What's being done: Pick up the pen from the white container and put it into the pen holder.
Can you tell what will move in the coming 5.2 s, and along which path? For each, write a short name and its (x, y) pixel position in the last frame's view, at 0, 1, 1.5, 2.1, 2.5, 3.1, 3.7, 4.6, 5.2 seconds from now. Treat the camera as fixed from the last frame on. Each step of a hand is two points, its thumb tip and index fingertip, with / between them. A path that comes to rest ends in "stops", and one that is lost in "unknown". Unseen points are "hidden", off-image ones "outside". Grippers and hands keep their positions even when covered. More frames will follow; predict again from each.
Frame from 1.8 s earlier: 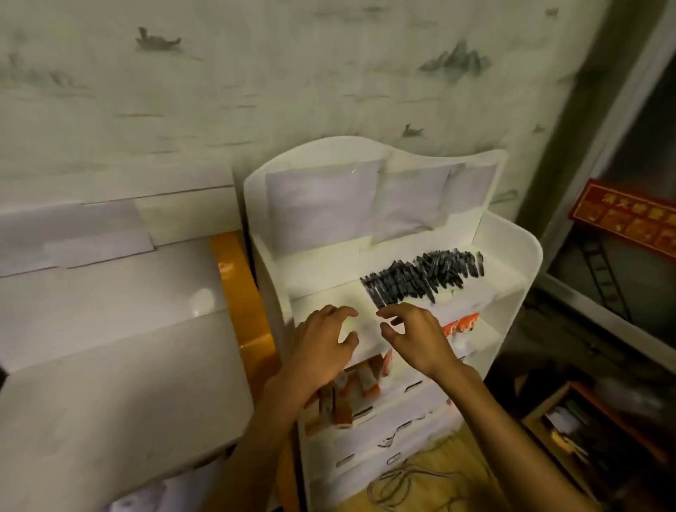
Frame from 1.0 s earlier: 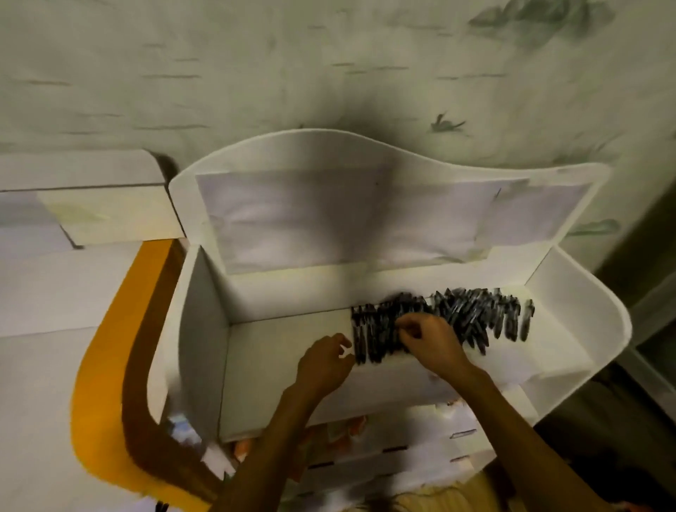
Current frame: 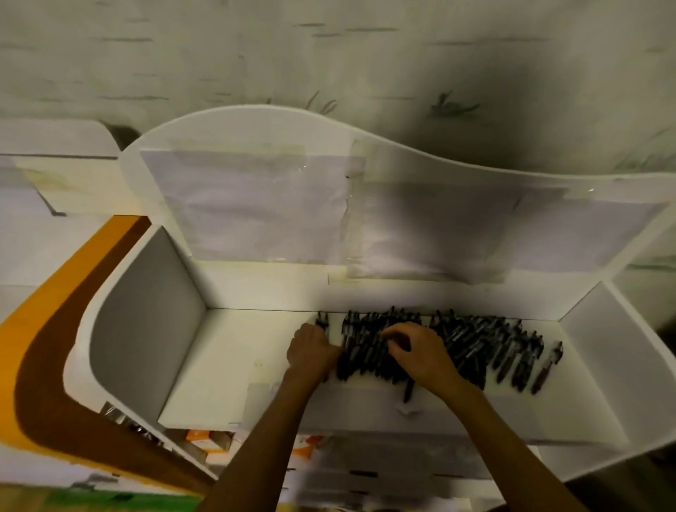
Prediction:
bunch of black pens: (322, 331) (341, 331) (340, 333) (314, 314) (309, 324) (292, 334) (31, 368) outside outside
left hand: (340, 349)/(319, 335) (362, 340)/(334, 342) (354, 347)/(330, 342) (317, 334)/(316, 333) (325, 324)/(318, 345) (311, 332)/(323, 352) (61, 368)/(52, 403) outside outside
right hand: (388, 341)/(382, 334) (402, 337)/(394, 331) (405, 335)/(398, 330) (397, 338)/(390, 331) (392, 333)/(384, 326) (366, 326)/(360, 317) (139, 306)/(129, 291) outside outside

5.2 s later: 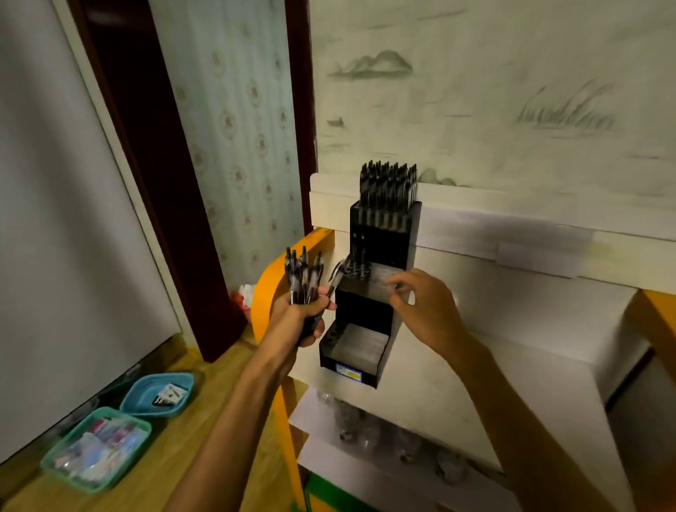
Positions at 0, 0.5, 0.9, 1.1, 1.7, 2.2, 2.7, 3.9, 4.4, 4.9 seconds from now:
bunch of black pens: (304, 286) (305, 247) (321, 242) (326, 243) (320, 235) (325, 237) (326, 236) (322, 235) (326, 237) (339, 237)
black pen: (336, 280) (341, 248) (353, 244) (354, 244) (368, 238) (365, 254) (356, 252) hidden hidden hidden
black pen: hidden hidden hidden hidden hidden hidden (347, 236) (376, 249) (374, 263) hidden
black pen: hidden hidden hidden hidden hidden hidden hidden hidden (346, 235) (363, 241)
left hand: (326, 301)/(329, 292) (331, 264)/(332, 255) (343, 259)/(345, 253) (347, 259)/(348, 253) (327, 239)/(325, 252) (333, 245)/(338, 252) (340, 241)/(346, 248) (329, 240)/(336, 247) (337, 242)/(345, 241) (357, 248)/(357, 250)
right hand: (391, 293)/(386, 283) (375, 262)/(372, 255) (364, 242)/(367, 239) (361, 236)/(360, 241) (379, 226)/(381, 226) (371, 243)/(372, 248) (367, 235)/(364, 235) (380, 237)/(384, 235) (382, 249)/(386, 253) (373, 230)/(372, 232)

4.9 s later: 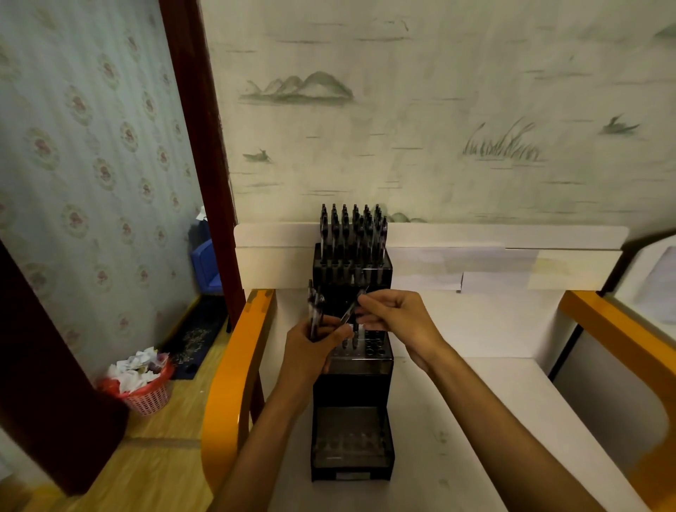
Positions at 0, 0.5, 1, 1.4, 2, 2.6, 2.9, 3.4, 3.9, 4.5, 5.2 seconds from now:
bunch of black pens: (315, 312) (292, 311) (297, 315) (297, 318) (316, 320) (298, 314) (300, 313) (304, 310) (323, 311) (326, 304) (320, 308)
black pen: (350, 311) (375, 302) (368, 316) (367, 327) hidden hidden hidden hidden hidden hidden hidden
black pen: hidden hidden hidden (318, 308) (350, 309) (388, 295) (381, 310) (375, 327) hidden hidden hidden
left hand: (348, 324)/(340, 323) (303, 319)/(308, 328) (301, 322)/(310, 324) (312, 325)/(321, 317) (345, 324)/(343, 315) (307, 320)/(311, 324) (307, 317)/(314, 310) (306, 316)/(316, 314) (319, 324)/(321, 323) (309, 319)/(315, 314) (296, 329)/(296, 314)
right hand: (362, 296)/(357, 297) (387, 279)/(383, 277) (372, 295)/(371, 289) (369, 305)/(371, 313) (360, 297)/(355, 295) (392, 279)/(393, 274) (383, 289)/(385, 283) (376, 310)/(382, 318) (335, 301)/(331, 298) (334, 289)/(335, 284) (323, 290)/(326, 284)

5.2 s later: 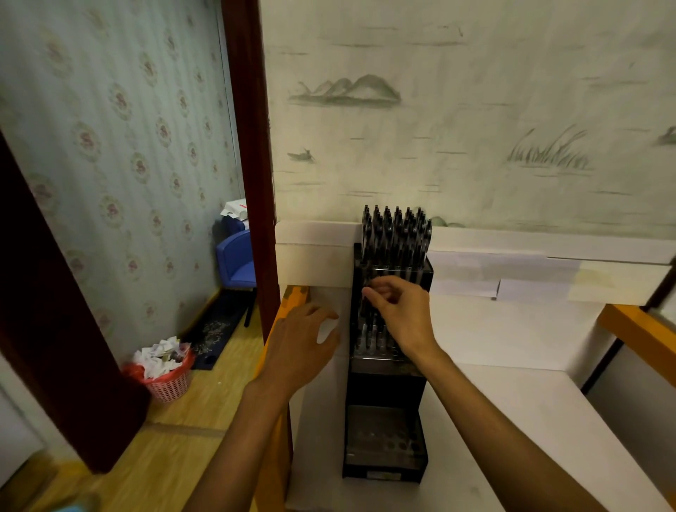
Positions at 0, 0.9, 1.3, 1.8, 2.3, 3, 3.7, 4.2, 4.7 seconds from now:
left hand: (338, 327)/(337, 312) (365, 339)/(367, 316) (509, 388)/(509, 355) outside outside outside outside outside outside
right hand: (365, 290)/(368, 284) (393, 338)/(395, 320) (532, 395)/(531, 369) outside outside outside outside outside outside

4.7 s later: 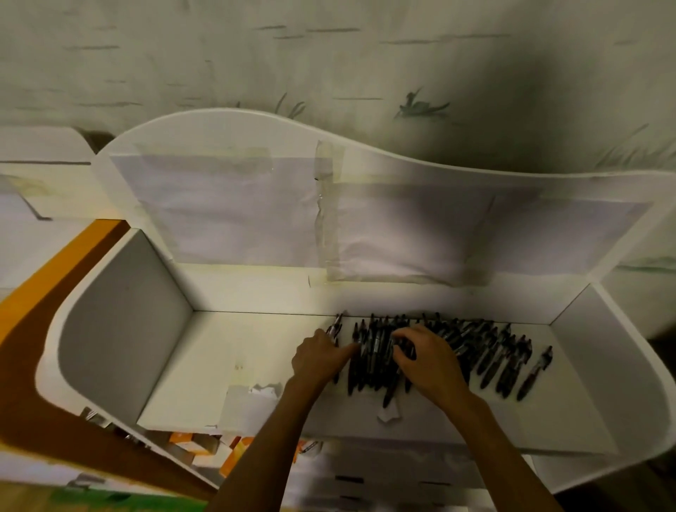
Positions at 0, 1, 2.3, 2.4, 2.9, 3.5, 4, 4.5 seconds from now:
bunch of black pens: (334, 335) (320, 322) (250, 307) (222, 308) outside outside outside outside
left hand: (360, 341)/(332, 346) (316, 341)/(314, 332) (273, 302)/(280, 315) (247, 303)/(250, 315) outside outside outside outside
right hand: (394, 344)/(393, 331) (389, 345)/(385, 331) (326, 323)/(320, 308) (304, 319)/(297, 303) (66, 344)/(61, 322) outside outside outside

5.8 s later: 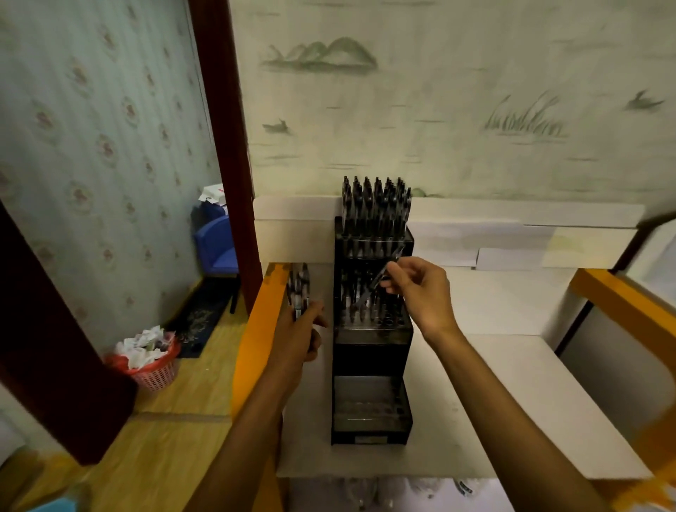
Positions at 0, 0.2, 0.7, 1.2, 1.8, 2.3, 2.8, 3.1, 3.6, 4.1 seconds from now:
bunch of black pens: (299, 295) (297, 293) (296, 288) (302, 290) (318, 293) (303, 287) (312, 291) (309, 290) (321, 288) (315, 284)
black pen: (383, 272) (369, 288) (361, 288) (359, 308) hidden hidden hidden hidden hidden hidden
black pen: hidden hidden (320, 271) (334, 279) (360, 285) (375, 282) (369, 302) hidden hidden hidden
black pen: hidden hidden hidden hidden hidden hidden hidden (344, 279) (369, 280) (384, 282)
left hand: (319, 303)/(324, 313) (317, 306)/(316, 318) (314, 291)/(320, 294) (322, 295)/(327, 296) (344, 298)/(344, 290) (314, 294)/(325, 295) (326, 293)/(334, 298) (337, 296)/(339, 290) (343, 290)/(345, 295) (333, 287)/(332, 302)
right hand: (391, 264)/(388, 263) (374, 263)/(375, 258) (364, 267)/(363, 272) (359, 292)/(359, 301) (370, 268)/(364, 275) (380, 257)/(377, 256) (370, 284)/(369, 291) (370, 273)/(370, 282) (386, 255)/(381, 260) (383, 261)/(385, 262)

